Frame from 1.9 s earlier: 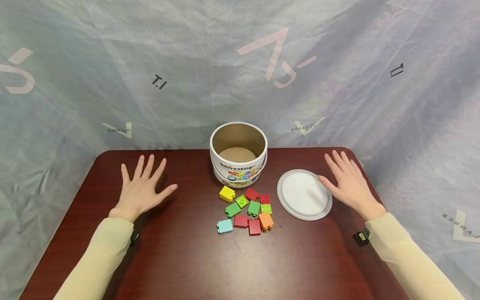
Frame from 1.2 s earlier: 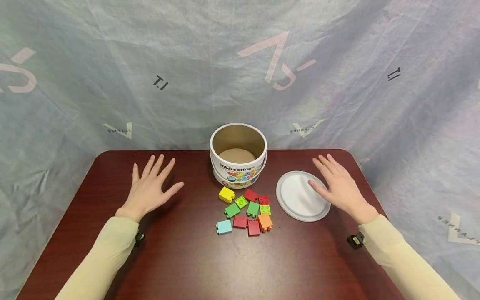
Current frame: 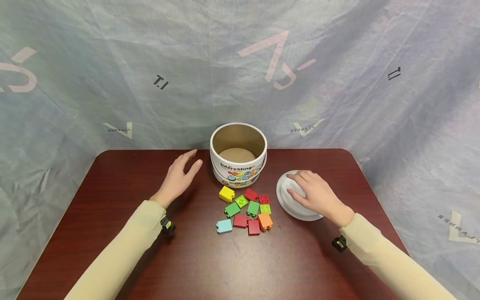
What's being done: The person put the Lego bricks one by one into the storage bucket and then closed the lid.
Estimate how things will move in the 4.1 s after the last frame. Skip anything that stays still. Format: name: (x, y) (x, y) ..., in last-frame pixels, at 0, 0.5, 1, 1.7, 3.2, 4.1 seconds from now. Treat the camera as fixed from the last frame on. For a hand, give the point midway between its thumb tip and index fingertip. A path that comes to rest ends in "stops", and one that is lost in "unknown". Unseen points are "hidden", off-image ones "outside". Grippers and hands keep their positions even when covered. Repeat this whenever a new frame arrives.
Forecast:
red Lego brick: (264, 199) (264, 199) (264, 199) (263, 199) (274, 181) (263, 147)
left hand: (199, 156) (207, 145) (212, 140) stops
right hand: (289, 184) (278, 190) (270, 198) (267, 200) (278, 183) (267, 149)

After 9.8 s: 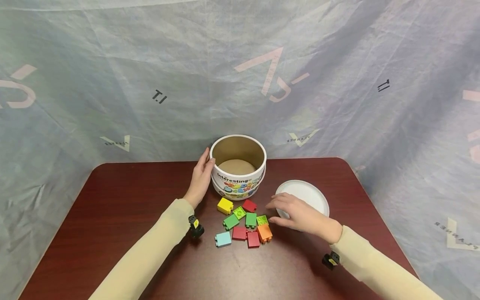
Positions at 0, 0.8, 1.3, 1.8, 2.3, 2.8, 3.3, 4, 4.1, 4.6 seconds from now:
orange Lego brick: (265, 233) (265, 233) (265, 233) (265, 234) (265, 234) (267, 226) (268, 212) (262, 182) (261, 177) (256, 157)
right hand: (269, 216) (268, 234) (268, 234) (268, 235) (267, 236) (269, 228) (271, 214) (266, 182) (265, 177) (260, 157)

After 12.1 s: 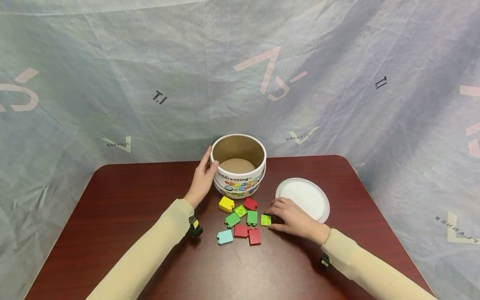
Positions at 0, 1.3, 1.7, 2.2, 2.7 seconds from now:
lime green Lego brick: (266, 220) (266, 216) (266, 209) (264, 199) (260, 188)
right hand: (268, 221) (269, 217) (269, 210) (267, 200) (263, 189)

